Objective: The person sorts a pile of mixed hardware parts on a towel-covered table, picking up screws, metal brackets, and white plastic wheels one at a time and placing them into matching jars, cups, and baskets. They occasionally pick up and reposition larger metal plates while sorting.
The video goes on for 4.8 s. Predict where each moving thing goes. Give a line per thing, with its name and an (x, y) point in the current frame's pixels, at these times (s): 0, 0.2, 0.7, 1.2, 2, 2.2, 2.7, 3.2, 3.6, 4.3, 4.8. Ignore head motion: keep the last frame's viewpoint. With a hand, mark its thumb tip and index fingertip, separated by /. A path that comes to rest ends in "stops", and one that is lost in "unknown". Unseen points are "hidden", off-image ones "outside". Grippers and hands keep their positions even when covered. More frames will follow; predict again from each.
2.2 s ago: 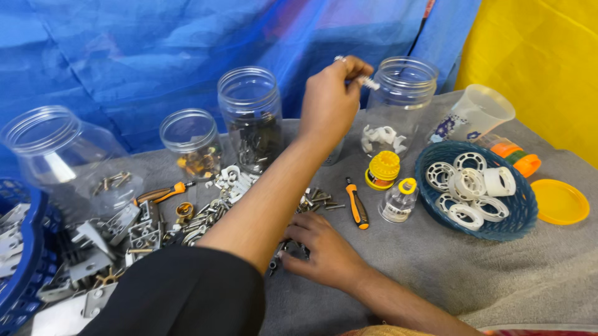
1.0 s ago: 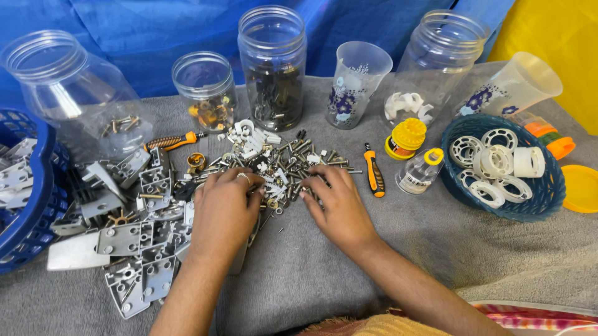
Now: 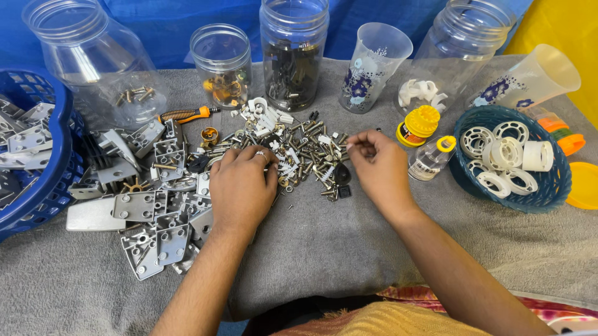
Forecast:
grey metal bracket with studs: hidden hidden hidden hidden (255, 169) (281, 158) (321, 171) (87, 112) hidden hidden hidden
small rounded metal cover: hidden hidden hidden (324, 165) (324, 165) (324, 165) (324, 165) (324, 165) (324, 165) (358, 159) (323, 136)
left hand: (273, 166)/(270, 162) (272, 165)/(270, 161) (272, 146)/(262, 144) (279, 201)/(268, 183) (240, 151)/(226, 138) (268, 141)/(253, 129) (317, 188)/(305, 177) (104, 141)/(97, 140) (235, 162)/(229, 153) (314, 180)/(305, 166) (286, 152)/(284, 148)
right hand: (348, 145)/(348, 142) (327, 191)/(348, 173) (346, 167)/(340, 152) (339, 172)/(338, 155) (364, 157)/(358, 144) (354, 162)/(353, 151) (333, 163)/(324, 148) (321, 165)/(311, 164) (328, 174)/(321, 163) (329, 188)/(325, 176) (330, 187)/(326, 176)

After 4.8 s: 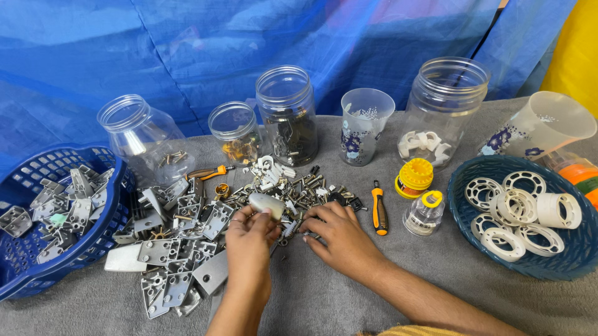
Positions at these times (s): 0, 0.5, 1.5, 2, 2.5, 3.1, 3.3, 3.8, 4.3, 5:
small rounded metal cover: (267, 204) (242, 212) (222, 232) (195, 220) (156, 231) (65, 222) stops
left hand: (264, 211)/(265, 206) (227, 211)/(238, 209) (224, 223)/(219, 213) (196, 221)/(196, 214) (162, 237)/(153, 229) (175, 217)/(160, 200) (193, 227)/(176, 210) (199, 231)/(185, 214) (185, 224)/(171, 215) (154, 232)/(164, 232)

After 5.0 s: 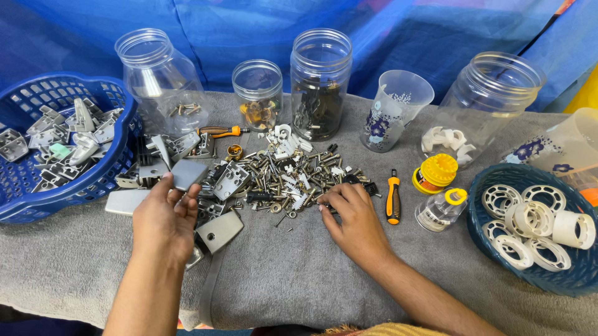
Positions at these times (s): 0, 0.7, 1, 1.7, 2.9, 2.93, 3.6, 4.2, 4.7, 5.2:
grey metal bracket: (189, 174) (62, 175) outside stops
bolt with black plastic sleeve: (261, 196) (261, 196) (261, 196) hidden hidden hidden (192, 158) (239, 170) (294, 167) (332, 166)
white ribbed wall plug: hidden hidden hidden hidden hidden hidden (206, 145) (246, 143) (279, 140) (288, 134)
left hand: (165, 178)/(174, 180) (163, 152)/(152, 142) (215, 170)/(212, 160) (260, 196)/(251, 167) (262, 153)/(260, 151) (261, 152)/(259, 152) (171, 124)/(194, 120) (242, 143)/(255, 135) (273, 126)/(283, 115) (278, 128)/(289, 115)
right hand: (322, 211)/(323, 203) (323, 210)/(324, 202) (319, 208)/(319, 201) (306, 212)/(299, 203) (309, 203)/(306, 191) (309, 204)/(307, 192) (308, 204)/(304, 190) (323, 173)/(321, 172) (316, 153)/(305, 153) (323, 160)/(311, 158)

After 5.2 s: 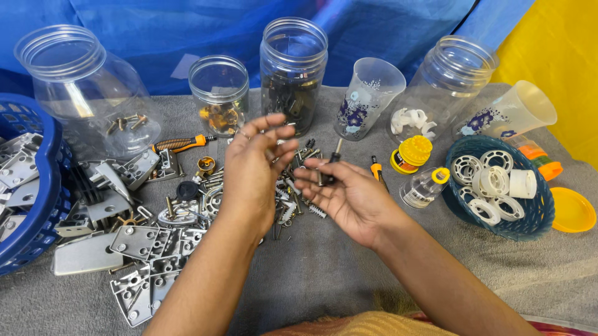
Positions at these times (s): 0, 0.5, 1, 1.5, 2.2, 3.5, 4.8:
bolt with black plastic sleeve: (331, 168) (338, 177) (364, 205) (400, 178) (327, 202) (348, 153) hidden
left hand: (272, 137)/(280, 120) (276, 183)/(292, 174) (506, 34)/(532, 31) (392, 138)/(387, 133) (185, 162)/(182, 158) (327, 142)/(325, 141) (276, 198)/(272, 184)
right hand: (325, 164)/(309, 163) (331, 174)/(318, 170) (355, 218)/(346, 209) (382, 183)/(378, 173) (329, 210)/(317, 194) (360, 162)/(356, 135) (336, 223)/(331, 208)

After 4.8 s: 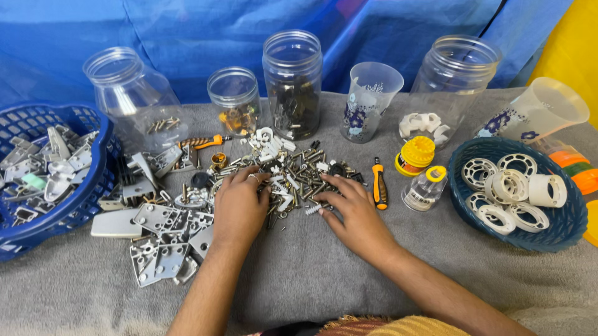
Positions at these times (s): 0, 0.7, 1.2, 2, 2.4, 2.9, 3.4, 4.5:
small white plastic plug: hidden hidden (259, 134) (284, 160) (324, 164) (469, 37) hidden hidden
white ribbed wall plug: hidden hidden hidden (298, 174) (340, 175) (497, 45) hidden hidden
left hand: (267, 187)/(266, 175) (277, 157)/(278, 142) (269, 154)/(267, 144) (281, 168)/(283, 164) (322, 168)/(325, 167) (465, 37)/(461, 32) (448, 59)/(448, 40) (283, 202)/(294, 193)

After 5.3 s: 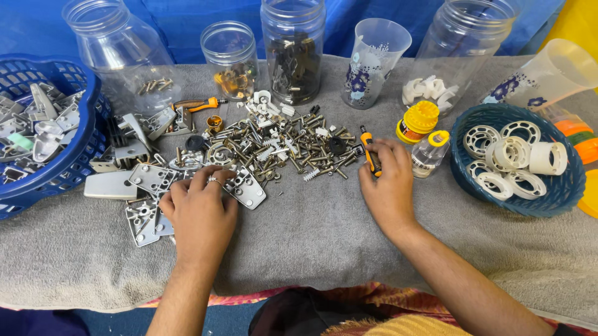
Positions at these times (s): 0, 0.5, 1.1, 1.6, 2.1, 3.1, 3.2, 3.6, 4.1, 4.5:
smooth grey plate with one hole: (208, 197) (208, 197) (180, 165) (173, 155) (134, 130) outside outside hidden hidden hidden
tapered metal bracket with studs: (246, 188) (246, 188) (246, 188) (246, 188) (246, 188) (234, 183) (235, 179) (230, 167) (192, 148) (117, 129)
left hand: (225, 201)/(229, 177) (199, 164)/(200, 149) (205, 175)/(175, 160) (168, 158)/(200, 166) (187, 157)/(164, 145) (44, 128)/outside (12, 115)/outside (105, 130)/(99, 113) (189, 155)/(199, 144) (109, 139)/(114, 135)
right hand: (367, 166)/(370, 150) (362, 164)/(363, 154) (358, 169)/(356, 156) (351, 170)/(349, 159) (346, 169)/(345, 158) (231, 208)/(231, 181) (230, 205)/(231, 173) (225, 194)/(231, 156) (184, 180)/(168, 135) (225, 184)/(222, 153)

